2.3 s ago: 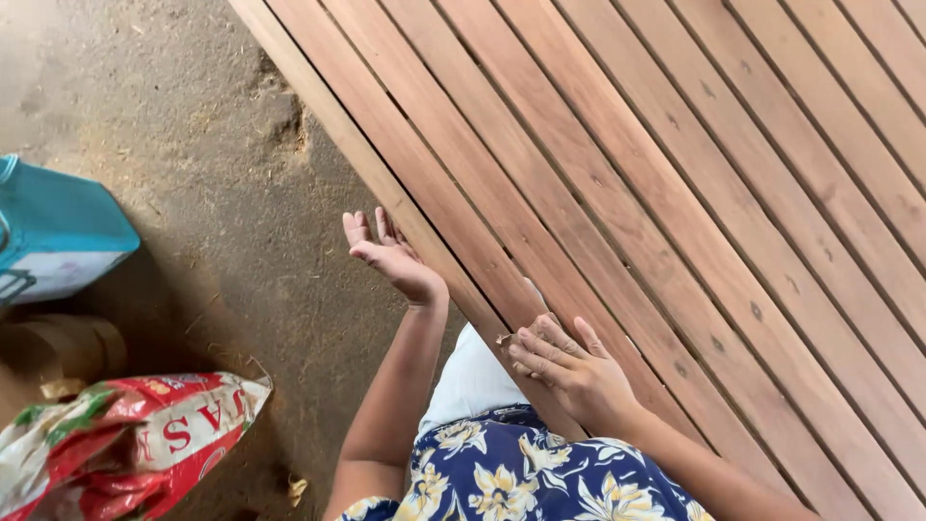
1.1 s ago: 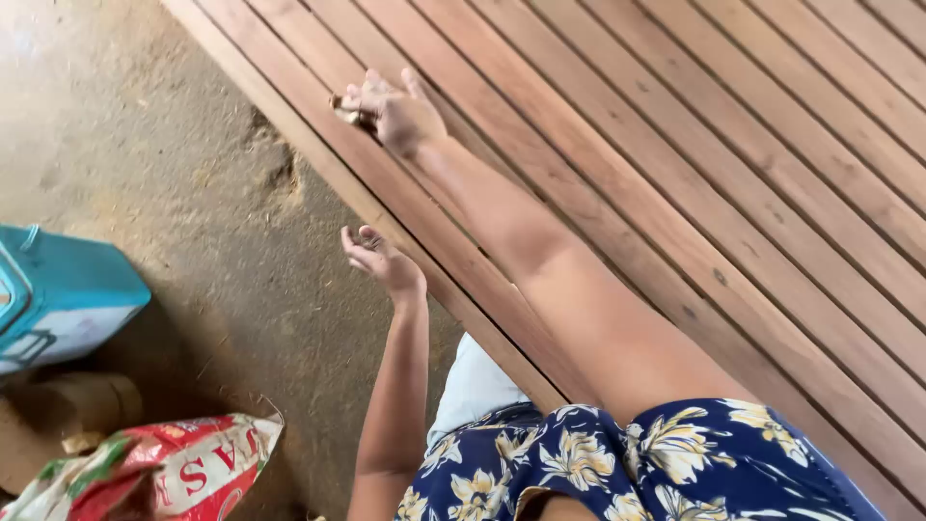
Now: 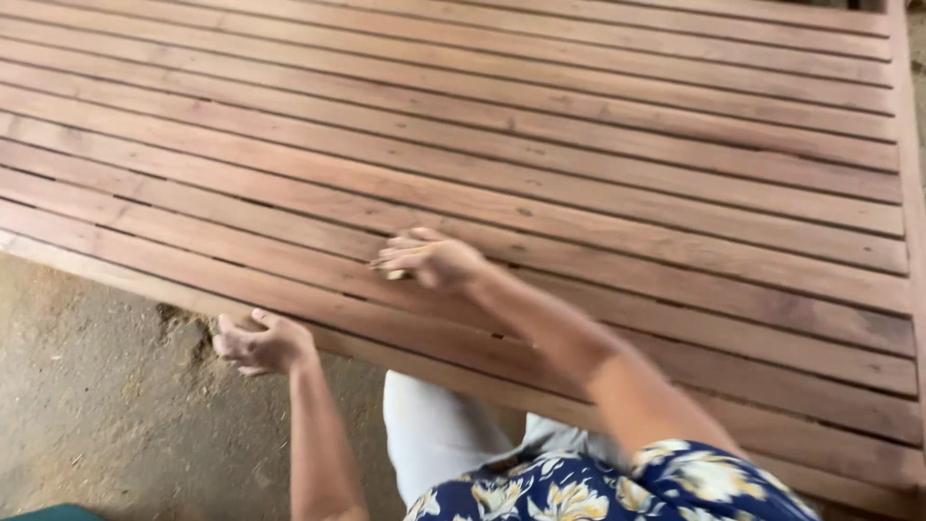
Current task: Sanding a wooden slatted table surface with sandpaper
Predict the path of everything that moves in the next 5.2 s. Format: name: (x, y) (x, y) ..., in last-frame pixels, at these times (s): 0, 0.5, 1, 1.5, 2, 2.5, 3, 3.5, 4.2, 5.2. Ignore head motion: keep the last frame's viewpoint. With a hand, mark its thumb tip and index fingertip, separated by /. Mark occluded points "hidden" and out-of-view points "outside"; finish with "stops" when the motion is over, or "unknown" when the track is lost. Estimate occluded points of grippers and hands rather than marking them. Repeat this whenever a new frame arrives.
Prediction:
small crumpled brown sandpaper piece: (394, 265) (374, 248) (258, 217) (229, 184) (178, 164) (350, 197) (319, 191) (295, 169) (577, 237) (578, 242)
left hand: (254, 312)/(220, 320) (396, 253)/(360, 229) (271, 215)/(283, 209) (269, 186)/(251, 161) (213, 158)/(187, 141) (367, 229)/(353, 176) (269, 150)/(241, 125) (238, 139)/(226, 121) (251, 136)/(270, 130) (284, 149)/(290, 155)
right hand: (420, 268)/(384, 266) (394, 183)/(381, 176) (428, 188)/(416, 177) (406, 193)/(400, 174) (407, 197)/(400, 175) (378, 195)/(371, 176) (310, 203)/(297, 178) (284, 192)/(284, 178) (570, 243)/(574, 244) (549, 250)/(555, 230)

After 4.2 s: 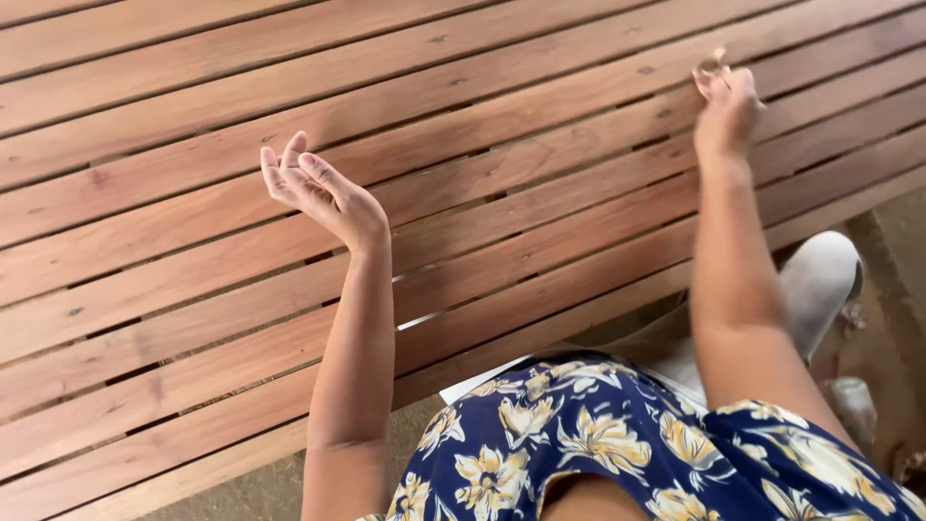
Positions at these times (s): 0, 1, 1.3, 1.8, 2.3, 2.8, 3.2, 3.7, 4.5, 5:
small crumpled brown sandpaper piece: (713, 67) (715, 71) (441, 149) (732, 23) (447, 170) (343, 170) (344, 179) (423, 159) (478, 184) (502, 166)
left hand: (306, 163)/(307, 140) (384, 152)/(380, 157) (379, 151)/(361, 146) (370, 146)/(354, 145) (492, 195)/(466, 149) (408, 157)/(330, 154) (380, 176)/(325, 163) (435, 174)/(384, 144) (456, 201)/(464, 173) (511, 189)/(520, 155)
right hand: (708, 77)/(709, 77) (685, 98)/(681, 72) (447, 183)/(420, 177) (702, 29)/(688, 28) (483, 136)/(472, 136) (558, 35)/(557, 22) (570, 23)/(569, 9) stops

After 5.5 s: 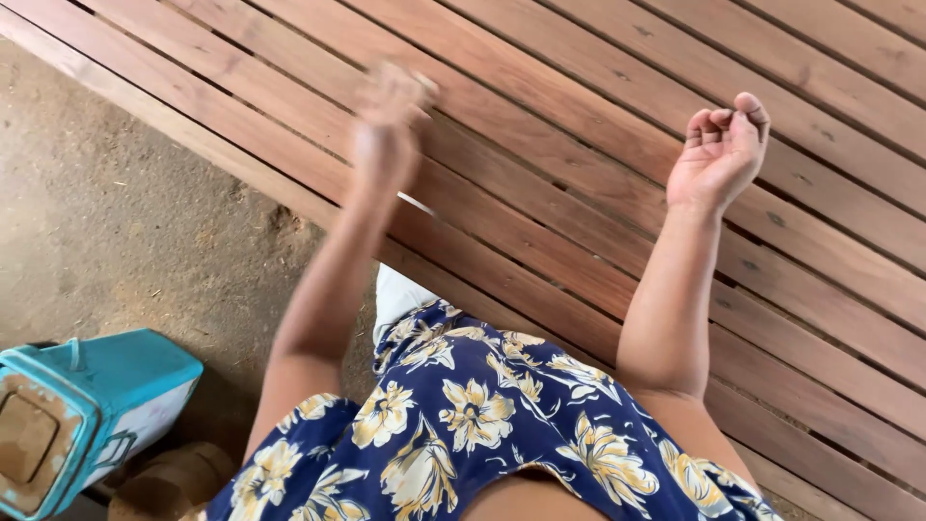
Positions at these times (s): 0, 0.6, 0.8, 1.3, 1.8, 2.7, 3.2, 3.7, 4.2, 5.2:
small crumpled brown sandpaper piece: (409, 90) (433, 177) (313, 140) (307, 118) (242, 35) (235, 10) (277, 8) (457, 165) (304, 90) (244, 56)
left hand: (405, 89)/(415, 82) (249, 179)/(208, 152) (234, 186)/(206, 154) (324, 127)/(289, 101) (250, 40)/(245, 25) (241, 19)/(247, 19) (297, 14)/(294, 8) (456, 195)/(440, 134) (306, 179)/(274, 148) (266, 66)/(223, 34)
right hand: (736, 117)/(745, 104) (433, 192)/(423, 161) (333, 143)/(301, 126) (399, 37)/(386, 14) (394, 41)/(386, 14) (406, 37)/(400, 6) (518, 101)/(518, 70) (474, 199)/(471, 140) (318, 127)/(298, 83) (482, 101)/(482, 54)

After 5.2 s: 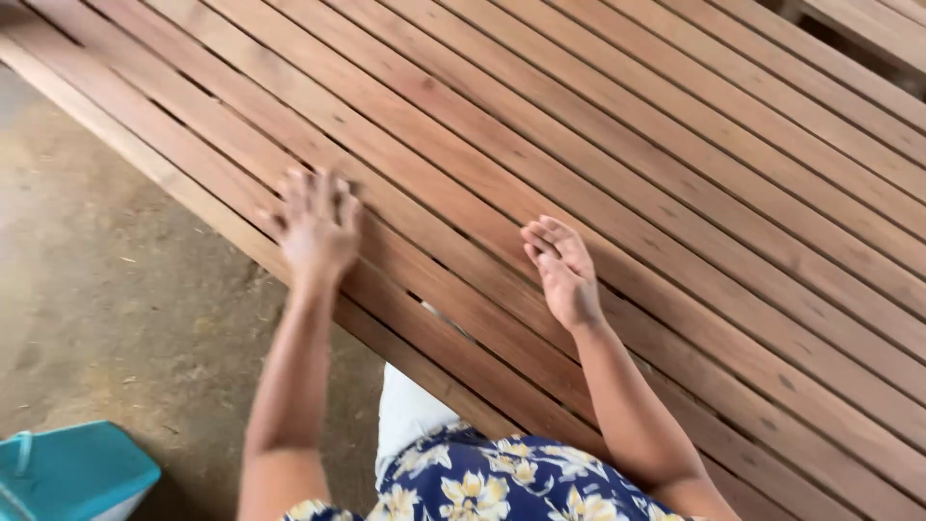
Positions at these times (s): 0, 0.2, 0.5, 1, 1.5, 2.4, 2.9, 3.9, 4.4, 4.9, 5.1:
small crumpled brown sandpaper piece: (333, 188) (279, 163) (496, 293) (398, 287) (402, 315) (295, 250) (505, 355) (470, 280) (308, 156) (257, 164) (312, 232)
left hand: (352, 200)/(318, 167) (304, 168)/(275, 146) (502, 311)/(479, 256) (354, 345)/(306, 321) (323, 340)/(309, 310) (316, 350)/(301, 318) (323, 333)/(313, 310) (335, 315)/(314, 307) (332, 320)/(315, 309) (333, 319)/(317, 307) (333, 314)/(310, 301)
right hand: (541, 258)/(546, 221) (542, 259)/(545, 223) (519, 287)/(517, 256) (411, 309)/(398, 275) (416, 337)/(393, 314) (307, 271)/(287, 246) (507, 383)/(491, 357) (473, 305)/(457, 284) (318, 176)/(300, 168) (269, 185)/(243, 180) (322, 256)/(290, 245)

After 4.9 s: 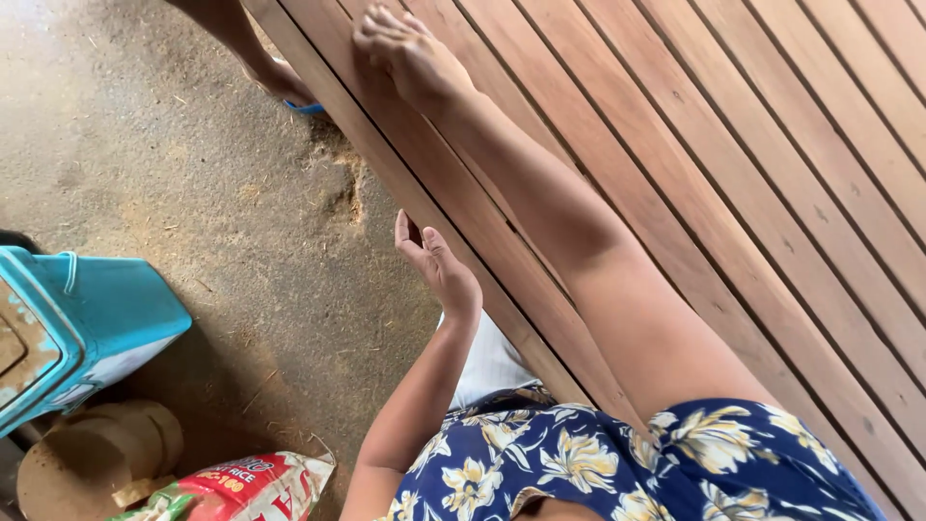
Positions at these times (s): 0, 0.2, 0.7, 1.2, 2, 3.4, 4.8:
small crumpled brown sandpaper piece: (373, 29) (419, 128) (417, 149) (456, 80) (584, 182) (783, 315) (461, 23)
left hand: (425, 232)/(404, 213) (428, 227)/(402, 205) (420, 232)/(393, 214) (423, 237)/(400, 219) (606, 174)/(603, 129) (700, 237)/(709, 173) (484, 145)/(464, 117)
right hand: (380, 59)/(353, 44) (422, 158)/(393, 137) (439, 178)/(404, 158) (460, 115)/(443, 76) (821, 254)/(855, 231) (784, 341)/(796, 319) (465, 47)/(451, 15)

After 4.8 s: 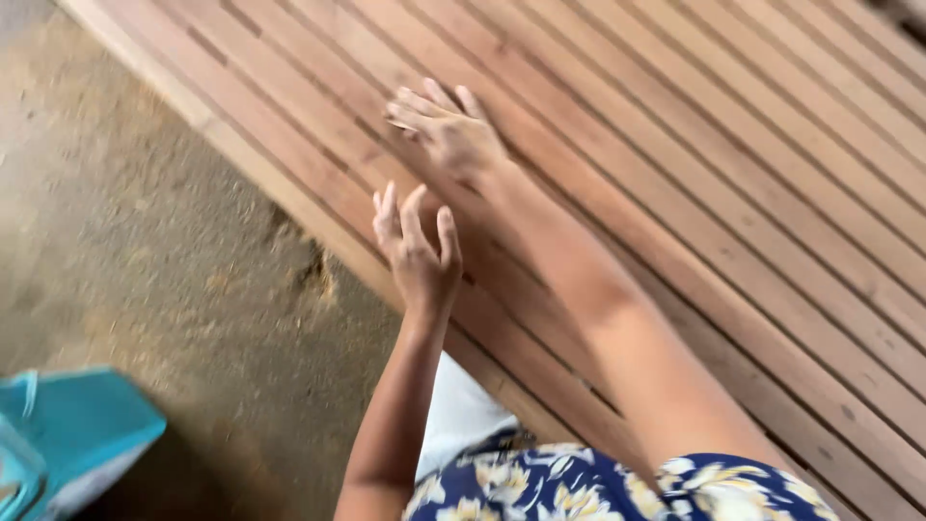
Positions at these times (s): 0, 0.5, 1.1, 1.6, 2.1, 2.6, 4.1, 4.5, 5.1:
small crumpled brown sandpaper piece: (407, 120) (385, 120) (683, 427) (635, 344) (591, 298) (893, 503) outside (681, 337) (829, 452)
left hand: (444, 221)/(422, 199) (409, 221)/(393, 193) (450, 211)/(430, 197) (463, 211)/(442, 199) (477, 208)/(431, 189) (475, 213)/(451, 203) (682, 286)/(667, 236) (695, 296)/(675, 246) (678, 293)/(659, 246)
right hand: (414, 139)/(397, 115) (390, 147)/(378, 116) (670, 447)/(663, 406) (618, 367)/(618, 333) (575, 325)/(586, 290) (891, 518)/(905, 499) outside/(912, 494) (681, 360)/(685, 332) (821, 475)/(819, 455)

